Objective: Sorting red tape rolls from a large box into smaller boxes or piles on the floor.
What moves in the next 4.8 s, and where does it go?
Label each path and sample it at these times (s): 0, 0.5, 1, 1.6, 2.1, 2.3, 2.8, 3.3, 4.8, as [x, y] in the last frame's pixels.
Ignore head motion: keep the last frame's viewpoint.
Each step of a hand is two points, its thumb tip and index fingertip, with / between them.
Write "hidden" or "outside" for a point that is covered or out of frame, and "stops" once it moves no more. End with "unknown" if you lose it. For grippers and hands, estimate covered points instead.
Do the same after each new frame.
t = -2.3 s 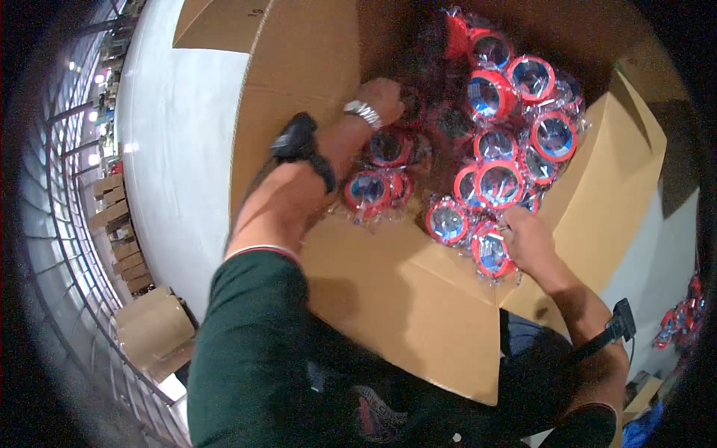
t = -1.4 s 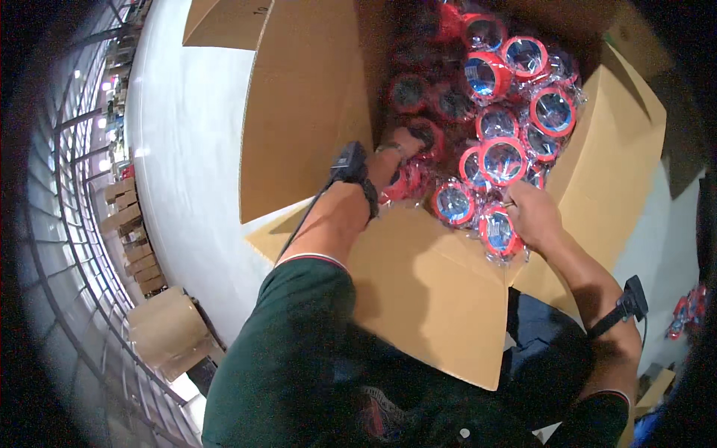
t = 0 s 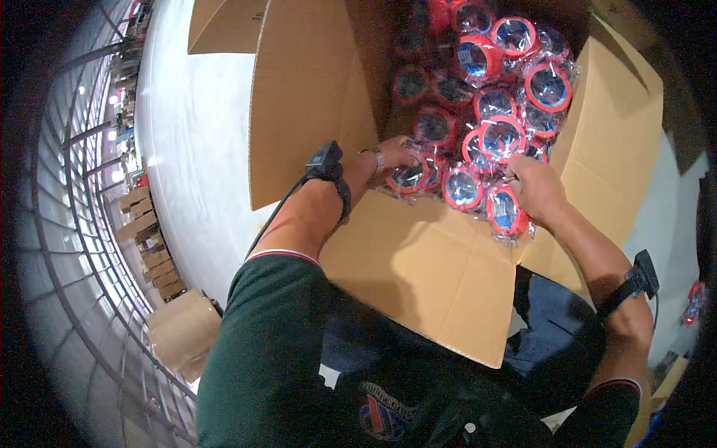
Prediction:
small metal cutter: [510, 179] [507, 178] [536, 136] [544, 141] [552, 131] [543, 132] [503, 124] [506, 138] [547, 119]
wrapped red tape pack: [502, 138] [502, 138] [486, 142] [516, 182] [400, 131] [390, 137] [340, 113] [361, 114] [393, 123]
wrapped red tape pack: [506, 212] [506, 212] [506, 212] [506, 212] [506, 212] [506, 212] [506, 212] [506, 212] [495, 228]
left hand: [416, 161]/[411, 154] [401, 161]/[401, 151] [493, 133]/[481, 107] [526, 166]/[526, 137] [380, 118]/[371, 114] [377, 138]/[374, 143] [407, 127]/[400, 132] [377, 117]/[360, 115] [505, 221]/[526, 203]
right hand: [518, 181]/[517, 177] [516, 180]/[514, 176] [540, 141]/[541, 139] [546, 145]/[547, 143] [543, 132]/[543, 131] [544, 138]/[545, 135] [555, 156]/[557, 150] [523, 140]/[525, 136] [546, 122]/[546, 121]

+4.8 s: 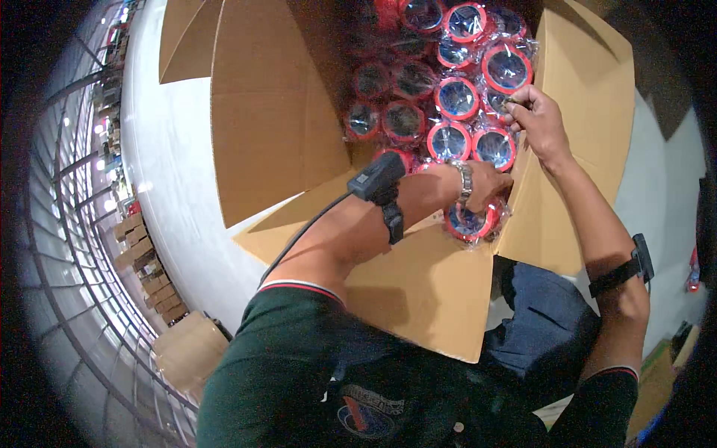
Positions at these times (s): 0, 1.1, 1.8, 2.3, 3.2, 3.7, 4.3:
large open cardboard box: [420, 129] [420, 129] [420, 129] [420, 129] [420, 129] [380, 181] [352, 189]
small metal cutter: [511, 101] [508, 103] [514, 105] [509, 106] [550, 151] [571, 266] [557, 302]
wrapped red tape pack: [470, 217] [381, 127] [363, 165] [363, 164] [275, 264] stops
left hand: [482, 209]/[503, 189] [376, 130]/[376, 116] [359, 159]/[354, 143] [353, 157]/[350, 141] [321, 229]/[311, 179] [311, 272]/[316, 269] [328, 232]/[319, 188]
right hand: [510, 104]/[510, 103] [508, 105]/[508, 104] [514, 107]/[514, 106] [508, 111]/[509, 109] [543, 158]/[545, 156] [587, 273]/[587, 266] [554, 306]/[559, 302]

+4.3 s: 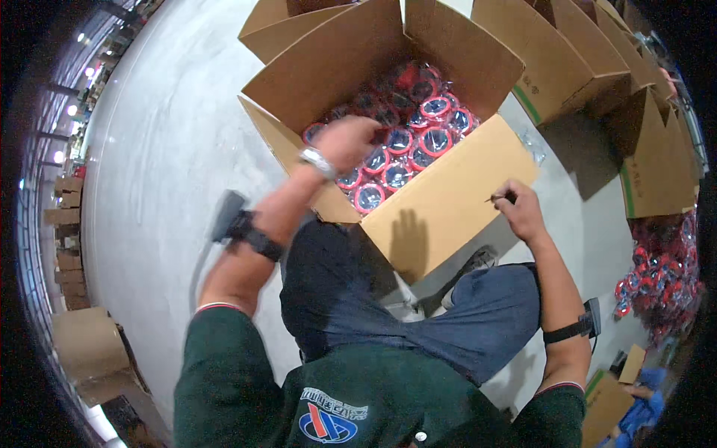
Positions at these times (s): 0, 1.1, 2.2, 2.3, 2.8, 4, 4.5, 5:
large open cardboard box: [387, 129] [377, 122] [368, 151] [368, 147] [360, 150] stops
small metal cutter: [496, 198] [521, 215] [571, 221] [568, 218] [575, 257] [575, 256] [571, 248] [571, 243]
wrapped red tape pack: [436, 106] [436, 106] [436, 106] [436, 106] [439, 165] [439, 157] stops
wrapped red tape pack: hidden hidden [409, 128] [409, 128] [409, 128] [401, 119] [399, 115] [415, 125]
left hand: [358, 153]/[364, 126] [358, 177]/[357, 165] [364, 235]/[365, 226] [368, 234]/[369, 225] [431, 168]/[418, 157] [388, 138]/[387, 133] [399, 121]/[385, 128] [412, 124]/[400, 134]
right hand: [495, 201]/[497, 199] [526, 216]/[527, 216] [574, 216]/[575, 217] [573, 215]/[574, 216] [579, 255]/[579, 258] [578, 255]/[579, 259] [576, 248]/[576, 251] [576, 242]/[576, 246]

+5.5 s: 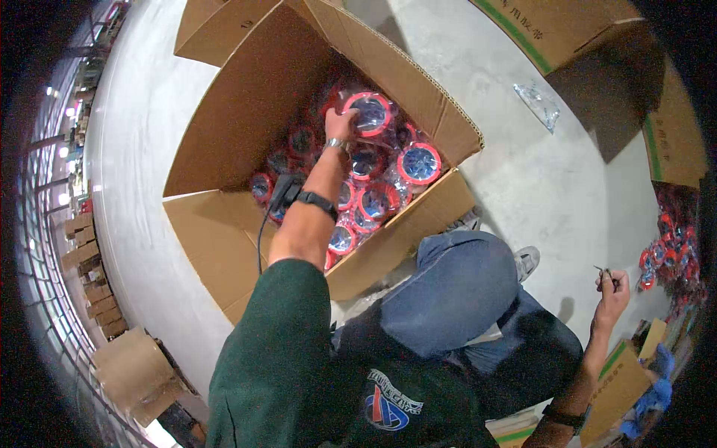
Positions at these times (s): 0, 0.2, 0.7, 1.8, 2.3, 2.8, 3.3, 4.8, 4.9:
small metal cutter: [602, 271] [602, 257] hidden [479, 415] [566, 392] [543, 343] [616, 327] [616, 298] [618, 297]
wrapped red tape pack: [366, 114] [376, 150] [433, 335] [449, 349] [434, 410] [400, 413] [382, 122] [393, 129] [393, 129]
left hand: [358, 109]/[347, 107] [362, 138]/[355, 106] [424, 277]/[421, 183] [447, 301]/[440, 221] [435, 350]/[448, 318] [410, 377]/[426, 363] [376, 130]/[370, 130] [362, 199]/[355, 192] [380, 191]/[370, 178]
right hand: [606, 274]/[607, 276] [609, 263]/[611, 261] [438, 371]/[449, 375] [469, 413]/[481, 414] [564, 396]/[559, 394] [555, 346]/[550, 344] [622, 326]/[619, 325] [623, 302]/[619, 306] [622, 301]/[619, 303]

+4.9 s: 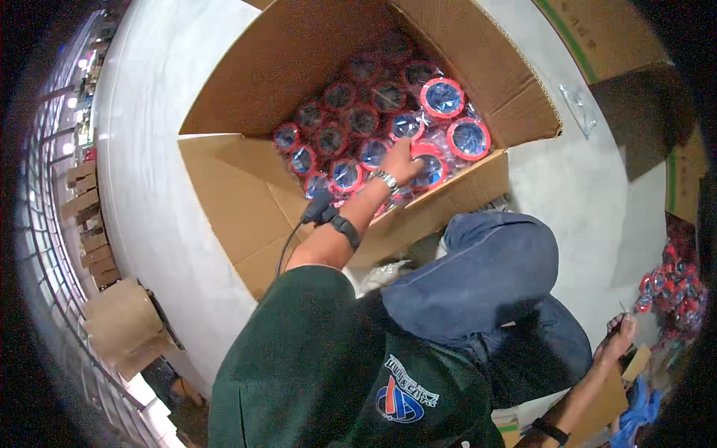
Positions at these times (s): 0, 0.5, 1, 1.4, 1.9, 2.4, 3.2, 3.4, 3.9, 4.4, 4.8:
large open cardboard box: [361, 129] [361, 129] [361, 129] [361, 129] [361, 129] [361, 129] [361, 129] [361, 129] [361, 129] [361, 129] [345, 126]
small metal cutter: [624, 310] [625, 306] [627, 311] [624, 274] [623, 362] [607, 326] hidden hidden hidden hidden hidden
wrapped red tape pack: [427, 168] [424, 167] [433, 164] [377, 153] [435, 79] [413, 70] hidden hidden hidden hidden hidden
left hand: [419, 162]/[410, 147] [429, 156]/[422, 147] [426, 160]/[424, 140] [374, 152]/[376, 143] [416, 91]/[415, 94] [406, 87]/[403, 87] [352, 272]/[353, 265] [317, 262]/[316, 252] [371, 258]/[364, 246] [448, 237]/[439, 216] [401, 211]/[399, 194]
right hand: [628, 315]/[624, 316] [630, 311]/[627, 312] [631, 312]/[627, 313] [634, 284]/[630, 286] [627, 352]/[623, 354] [615, 325]/[610, 329] [485, 378]/[477, 379] [455, 382]/[448, 382] [477, 388]/[470, 389] [512, 379]/[506, 379] [501, 380]/[495, 379]

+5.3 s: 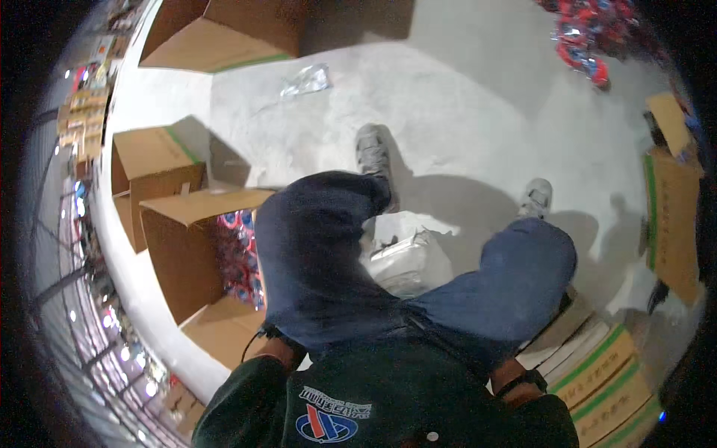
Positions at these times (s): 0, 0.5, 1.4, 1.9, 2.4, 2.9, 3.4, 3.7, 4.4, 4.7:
large open cardboard box: [213, 269] [213, 269] [243, 270] [237, 266] [285, 215] [313, 170] [329, 75] [328, 48] [323, 30] [323, 30]
left hand: [328, 275]/[326, 269] [349, 267]/[346, 263] [269, 261]/[239, 265] [281, 238]/[273, 238] [360, 142]/[348, 134] [432, 112]/[430, 107] [456, 36]/[454, 36] [425, 15]/[415, 15] [311, 6]/[305, 13] outside
right hand: [532, 324]/[524, 327] [585, 279]/[578, 284] [627, 26]/[626, 34] [657, 131]/[653, 138] [651, 164]/[646, 170] [648, 103]/[644, 108] outside [610, 1]/[604, 4] [614, 30]/[608, 33] [624, 81]/[622, 83]

